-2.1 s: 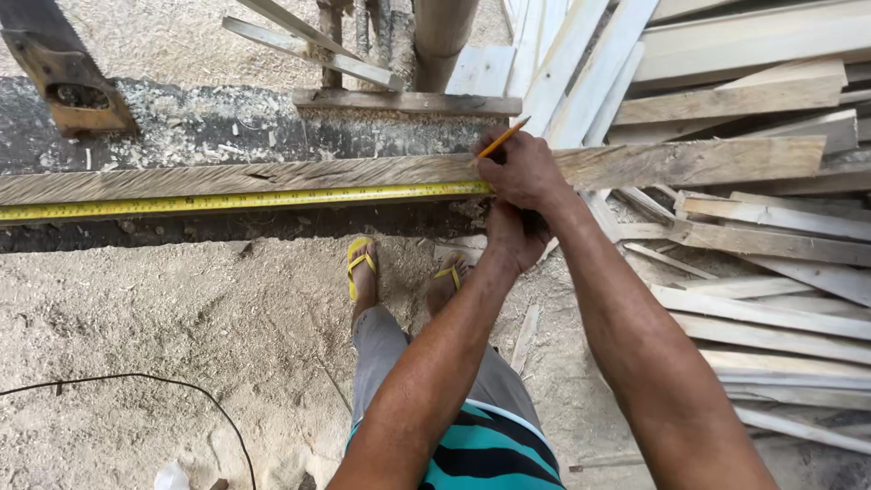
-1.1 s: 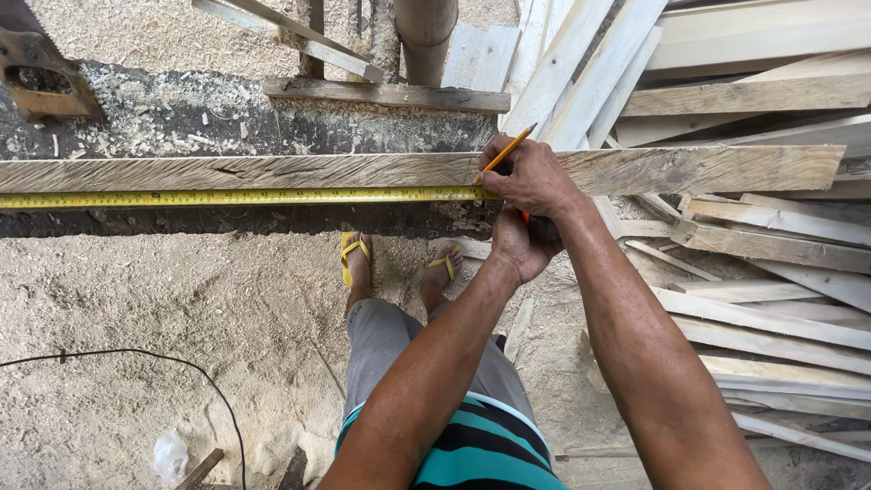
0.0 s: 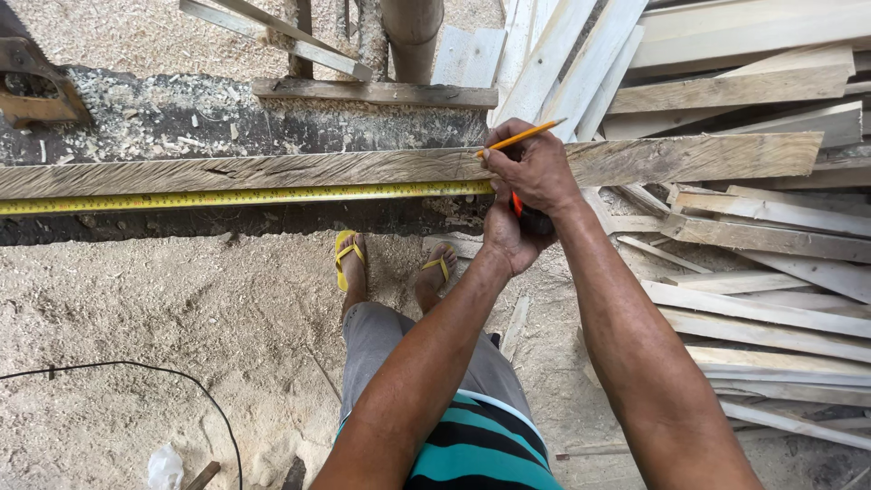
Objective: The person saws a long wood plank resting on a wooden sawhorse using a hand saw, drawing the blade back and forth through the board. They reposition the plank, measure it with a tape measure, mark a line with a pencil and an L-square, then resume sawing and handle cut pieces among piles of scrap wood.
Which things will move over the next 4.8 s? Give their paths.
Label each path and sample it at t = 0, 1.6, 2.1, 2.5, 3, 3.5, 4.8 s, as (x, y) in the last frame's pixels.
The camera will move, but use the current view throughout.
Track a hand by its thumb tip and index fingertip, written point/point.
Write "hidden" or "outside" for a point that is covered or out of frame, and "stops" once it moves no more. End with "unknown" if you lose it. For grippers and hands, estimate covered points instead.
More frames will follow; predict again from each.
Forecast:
long wood plank: (306, 171) (298, 188) (296, 198) (303, 196) (335, 185) (294, 180) (288, 186)
tape measure: (533, 220) outside outside stops
orange pencil: (521, 137) (484, 185) (489, 197) (482, 191) (470, 192) (537, 189) (484, 195)
metal L-square: outside outside outside outside (275, 179) (444, 194) (454, 192)
left hand: (499, 172)/(547, 175) outside unknown
right hand: (489, 157)/(487, 152) (475, 144)/(479, 133) (480, 153)/(484, 140) (475, 144)/(478, 136) (465, 147)/(470, 140) (520, 163)/(520, 145) (469, 173)/(471, 151)

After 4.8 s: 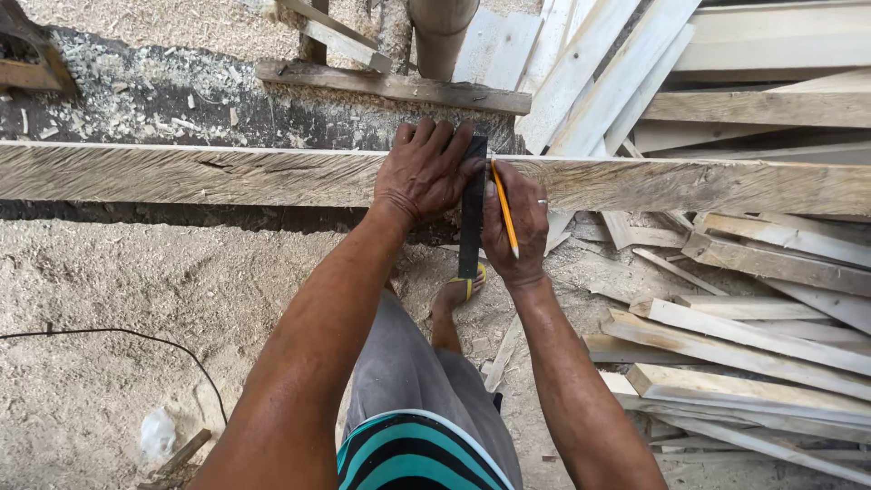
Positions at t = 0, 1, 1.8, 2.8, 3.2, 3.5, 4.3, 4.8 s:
long wood plank: (293, 178) (295, 179) (286, 185) (263, 192) (153, 186) (165, 181) (321, 157) (350, 185)
orange pencil: (505, 210) (498, 235) outside outside outside outside hidden hidden
metal L-square: (472, 204) (473, 203) outside outside outside outside hidden hidden
hand saw with wooden handle: (24, 54) (24, 54) (24, 54) (24, 54) outside outside (590, 347) (604, 282)
left hand: (478, 162)/(465, 125) (466, 152)/(458, 114) (235, 132)/(224, 127) (234, 140)/(230, 136) (247, 145)/(226, 129) (240, 138)/(231, 130) (466, 193)/(450, 128) (490, 214)/(516, 175)
right hand: (492, 187)/(497, 163) (465, 235)/(473, 235) outside outside (105, 95)/(97, 84) (84, 61)/(45, 21) outside/(598, 477) (603, 407)/(575, 414)

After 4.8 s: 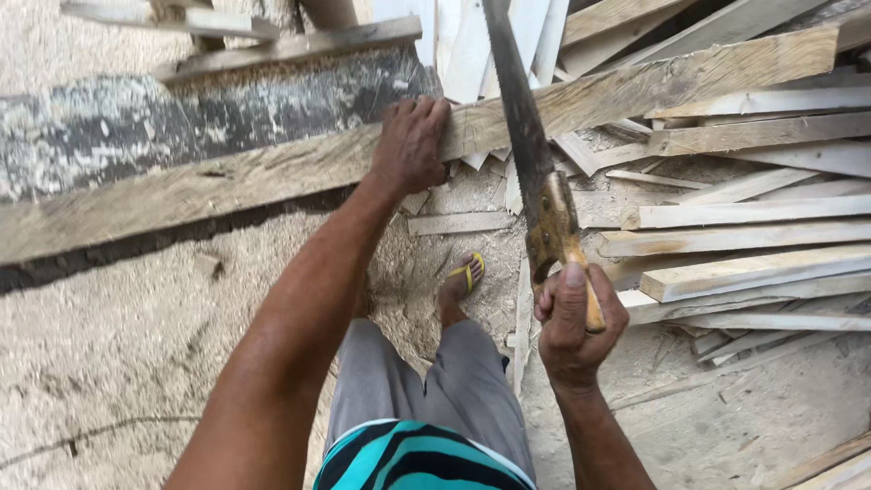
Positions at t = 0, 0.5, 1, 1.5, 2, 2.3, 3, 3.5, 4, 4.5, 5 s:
hand saw with wooden handle: (528, 143) (483, 109) (478, 114) (476, 122) (464, 90) (496, 198) (466, 128) (468, 136) (479, 161) (480, 180) (484, 200)
left hand: (432, 161)/(441, 113) (458, 114)/(436, 125) (455, 111)/(430, 136) (455, 118)/(435, 135) (453, 122)/(434, 139) (455, 121)/(435, 140) (451, 125)/(431, 139) (449, 126)/(429, 139) (446, 129)/(428, 140) stops
right hand: (575, 269)/(557, 294) (515, 209)/(531, 185) (506, 218)/(511, 181) (508, 228)/(512, 191) (491, 198)/(502, 164) (530, 319)/(546, 275) (492, 223)/(504, 182) (493, 238)/(503, 199) (502, 246)/(518, 205) (507, 277)/(520, 230) (509, 296)/(517, 249)

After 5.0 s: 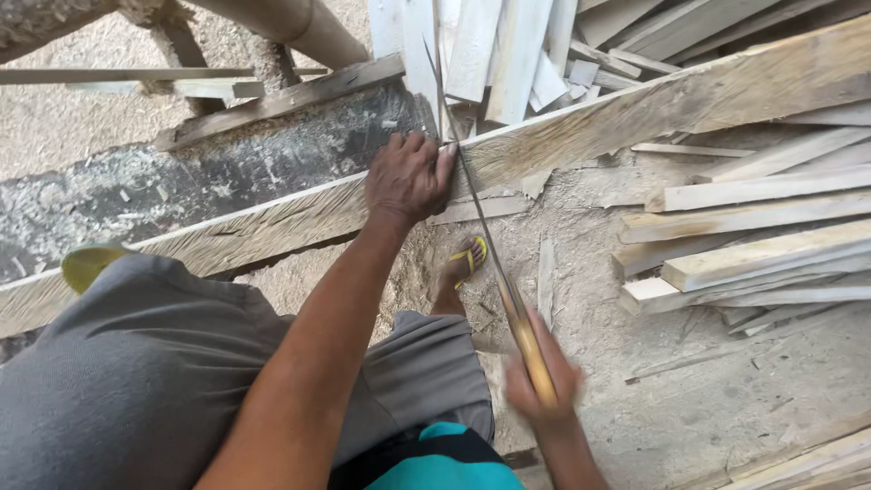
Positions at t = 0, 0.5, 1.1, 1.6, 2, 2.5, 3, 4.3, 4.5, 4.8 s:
hand saw with wooden handle: (486, 231) (491, 261) (463, 165) (471, 198) (495, 282) (498, 286) (488, 292) (448, 120) (469, 208) (454, 148)
right hand: (513, 328)/(520, 284) (516, 355)/(530, 310) (487, 265)/(497, 223) (492, 288)/(507, 245) (520, 409)/(532, 356) (523, 412)/(536, 361) (519, 409)/(529, 362) (464, 220)/(469, 185) (495, 334)/(505, 290) (473, 253)/(483, 206)

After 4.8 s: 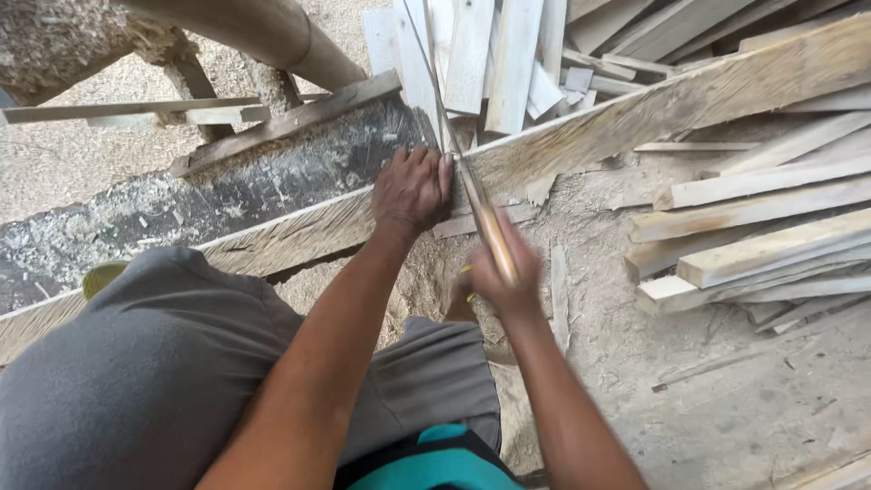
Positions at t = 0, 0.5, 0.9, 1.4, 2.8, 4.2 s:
hand saw with wooden handle: (457, 152) (466, 182) (504, 285) (503, 295) (455, 168) (466, 203)
right hand: (482, 254)/(489, 207) (487, 280)/(502, 227) (532, 406)/(548, 362) (526, 405)/(538, 352) (464, 243)/(477, 208) (478, 275)/(491, 224)

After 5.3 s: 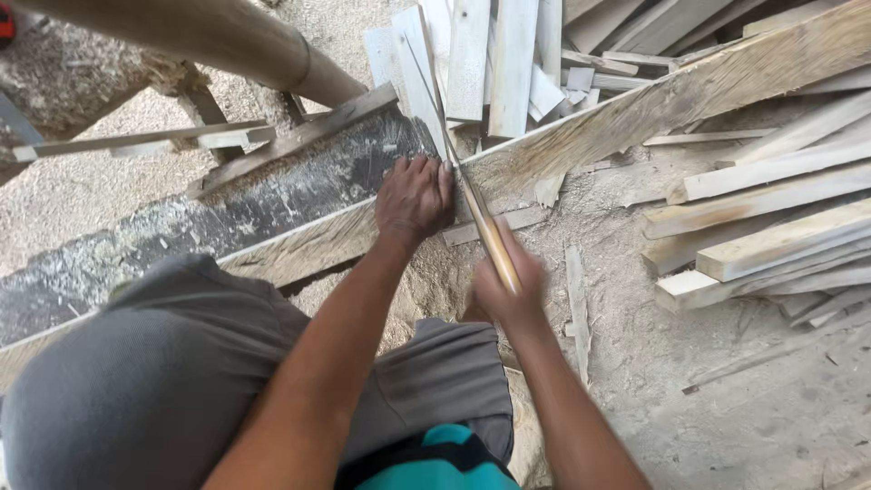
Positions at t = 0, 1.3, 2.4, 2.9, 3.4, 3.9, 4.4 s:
hand saw with wooden handle: (457, 170) (469, 201) (477, 221) (463, 192) (452, 157) (445, 136) (455, 166)
right hand: (483, 257)/(492, 212) (495, 300)/(507, 256) (510, 323)/(519, 276) (486, 280)/(496, 241) (472, 237)/(481, 202) (465, 217)/(472, 189) (472, 241)/(480, 209)

